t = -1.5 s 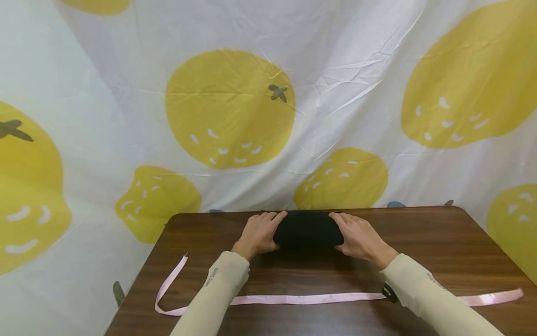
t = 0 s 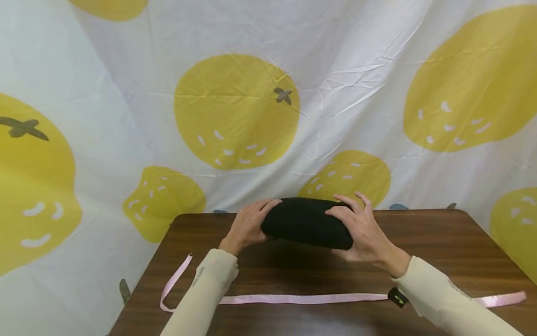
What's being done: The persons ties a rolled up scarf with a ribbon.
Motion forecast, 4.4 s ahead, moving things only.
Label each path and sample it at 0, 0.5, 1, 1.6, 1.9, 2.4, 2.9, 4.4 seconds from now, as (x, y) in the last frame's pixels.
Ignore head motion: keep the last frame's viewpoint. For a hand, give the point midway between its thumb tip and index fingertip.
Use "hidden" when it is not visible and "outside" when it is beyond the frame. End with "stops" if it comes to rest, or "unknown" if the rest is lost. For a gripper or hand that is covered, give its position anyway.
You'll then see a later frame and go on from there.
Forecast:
black rolled-up scarf: (306, 222) (309, 227) (310, 234) (315, 245) (318, 251) (319, 258) (319, 266) (313, 279)
left hand: (280, 215) (286, 215) (290, 217) (299, 223) (302, 229) (307, 235) (307, 242) (303, 256)
right hand: (328, 224) (326, 235) (322, 245) (319, 267) (316, 275) (317, 284) (314, 291) (296, 319)

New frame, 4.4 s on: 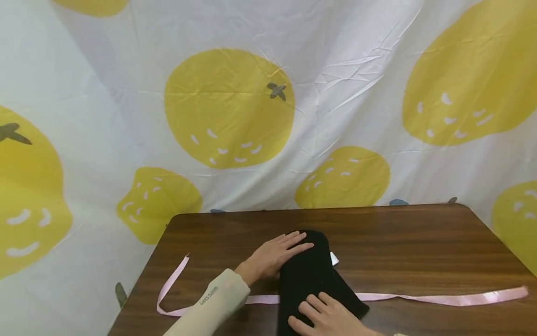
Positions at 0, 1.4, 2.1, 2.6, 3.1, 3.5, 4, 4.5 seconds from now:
left hand: (301, 256) (300, 258) (298, 251) (284, 254) (267, 272) (264, 283) (265, 285) (265, 289)
right hand: (294, 321) (292, 330) (292, 333) (293, 329) (313, 294) (337, 267) (353, 276) (356, 283)

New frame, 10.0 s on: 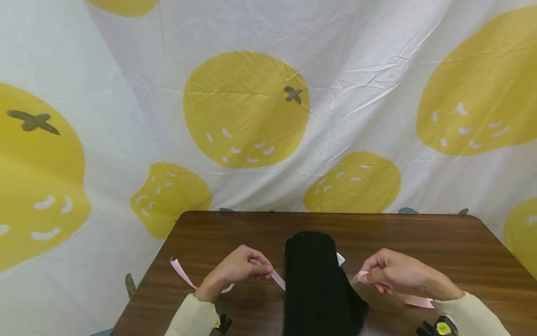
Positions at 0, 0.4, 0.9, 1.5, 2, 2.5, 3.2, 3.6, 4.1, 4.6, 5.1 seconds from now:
pink satin ribbon: (279, 279) (281, 277) (350, 270) (342, 270) (332, 266) (328, 263) (324, 260) stops
left hand: (275, 264) (280, 262) (290, 260) (304, 260) (316, 261) (323, 261) (323, 257) (320, 255) (322, 254) (319, 251) (316, 251)
right hand: (358, 275) (354, 272) (347, 269) (341, 270) (330, 266) (324, 263) (318, 260) stops

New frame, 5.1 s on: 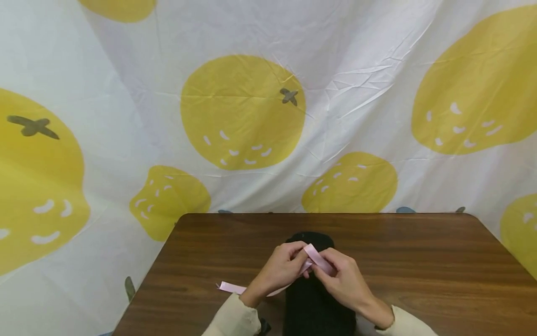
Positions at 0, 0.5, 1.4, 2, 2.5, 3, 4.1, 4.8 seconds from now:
left hand: (314, 251) (314, 250) (312, 241) (302, 236) (290, 232) (275, 232) (243, 232) (234, 236)
right hand: (313, 260) (314, 259) (316, 254) (318, 260) (325, 250) (341, 240) (380, 234) (400, 241)

